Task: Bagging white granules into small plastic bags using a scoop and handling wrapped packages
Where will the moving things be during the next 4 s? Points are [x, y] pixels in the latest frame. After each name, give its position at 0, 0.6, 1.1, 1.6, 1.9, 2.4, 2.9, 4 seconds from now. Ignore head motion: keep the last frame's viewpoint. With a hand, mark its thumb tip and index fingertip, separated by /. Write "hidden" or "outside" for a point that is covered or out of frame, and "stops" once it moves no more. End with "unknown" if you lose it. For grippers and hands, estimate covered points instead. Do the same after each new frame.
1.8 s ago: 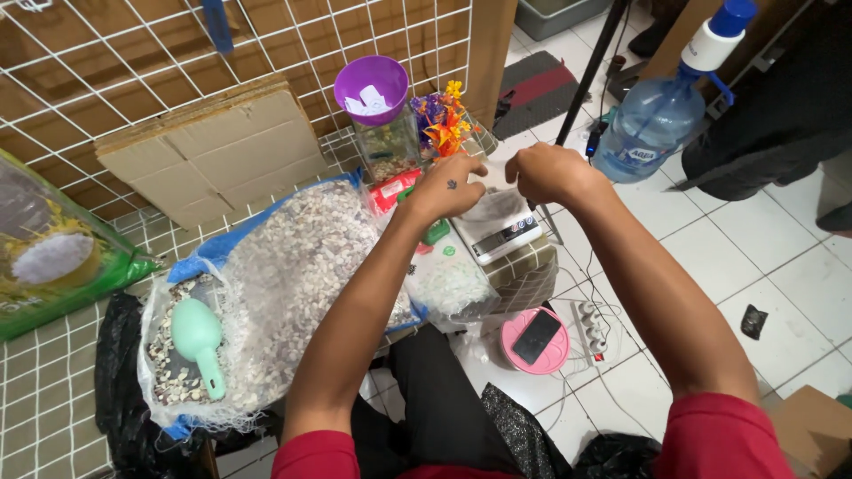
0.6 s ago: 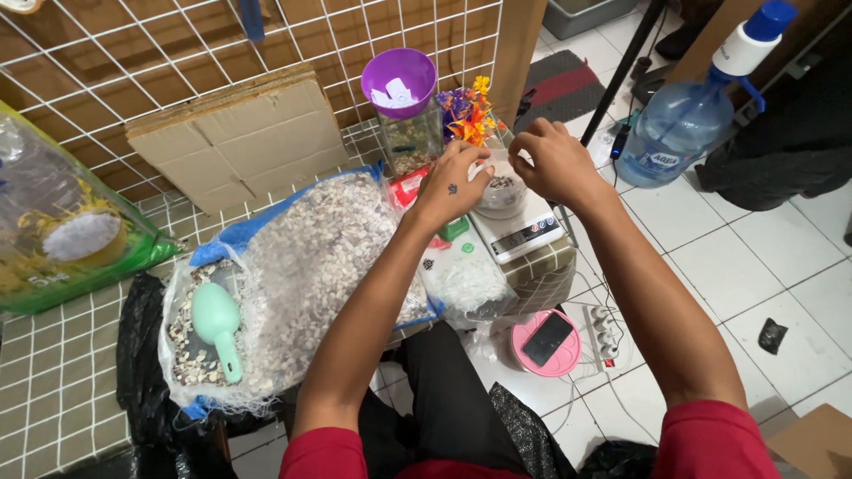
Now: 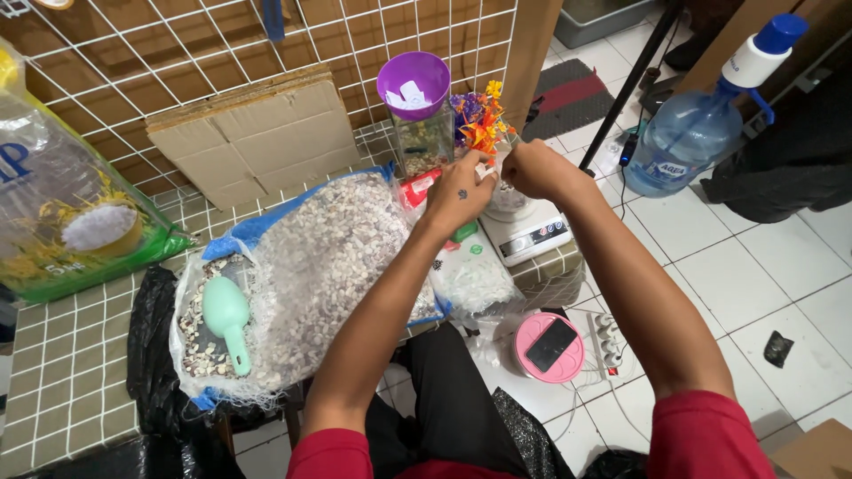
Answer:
small clear plastic bag of granules: [507, 197] [509, 203] [511, 195] [504, 196] [498, 198] [486, 202] [486, 202] [505, 191]
left hand: [493, 180]/[492, 164] [495, 186]/[496, 162] [495, 186]/[495, 163] [478, 194]/[478, 175] [427, 217]/[432, 199] [273, 275]/[275, 260] [226, 305]/[230, 292] [404, 272]/[409, 257]
right hand: [511, 175]/[508, 179] [506, 186]/[506, 187] [518, 171]/[520, 170] [503, 163]/[512, 153] [455, 178]/[454, 174] [311, 260]/[307, 254] [268, 259]/[248, 244] [514, 171]/[518, 169]

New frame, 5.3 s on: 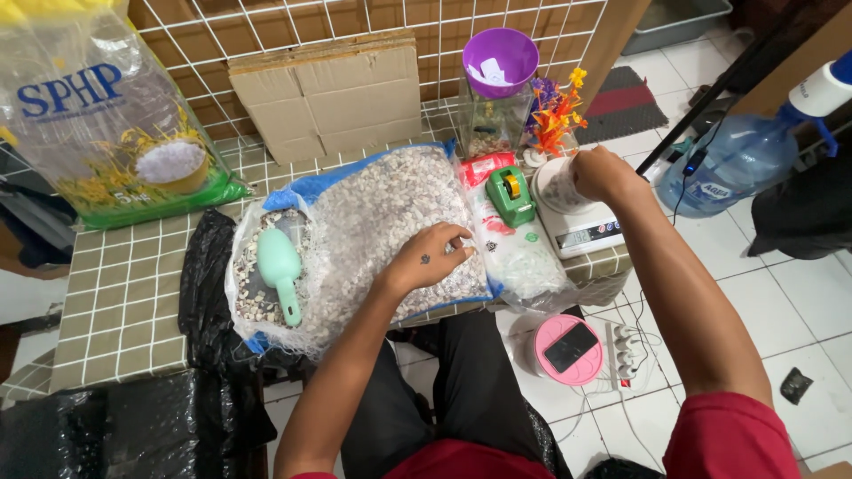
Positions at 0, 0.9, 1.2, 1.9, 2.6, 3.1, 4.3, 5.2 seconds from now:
right hand: [583, 178]/[582, 181] [588, 163]/[580, 163] [589, 162]/[582, 160] [586, 175]/[580, 177] [577, 177]/[579, 178] [579, 178]/[583, 176] [586, 165]/[586, 158] [589, 173]/[589, 174]

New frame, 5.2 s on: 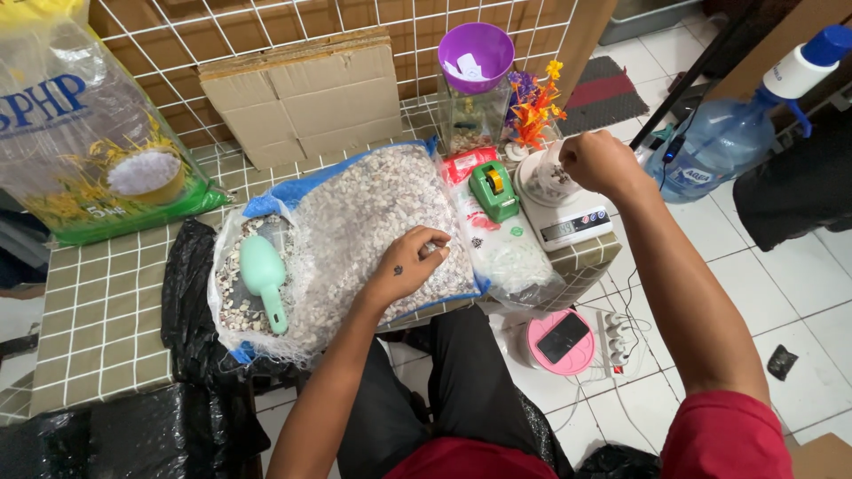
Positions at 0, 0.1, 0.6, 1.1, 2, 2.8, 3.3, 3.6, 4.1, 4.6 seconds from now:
small clear plastic bag of granules: [550, 176] [549, 175] [549, 177] [532, 185] stops
mint green plastic scoop: [265, 275] [265, 275] [265, 275] [265, 275] [262, 270] [260, 246] [261, 255] stops
left hand: [444, 254]/[447, 241] [444, 253]/[446, 241] [445, 255]/[448, 241] [443, 249]/[447, 237] [261, 285]/[252, 264] [267, 262]/[251, 246] [196, 283]/[176, 281] [176, 276]/[171, 276] [354, 254]/[338, 225] [394, 262]/[372, 233]
right hand: [569, 166]/[569, 167] [568, 167]/[568, 169] [569, 169]/[567, 173] [532, 146]/[530, 133] [371, 245]/[365, 234] [366, 244]/[366, 237] [365, 243]/[365, 239] [366, 242]/[366, 239] [371, 230]/[366, 224] [361, 132]/[350, 96]

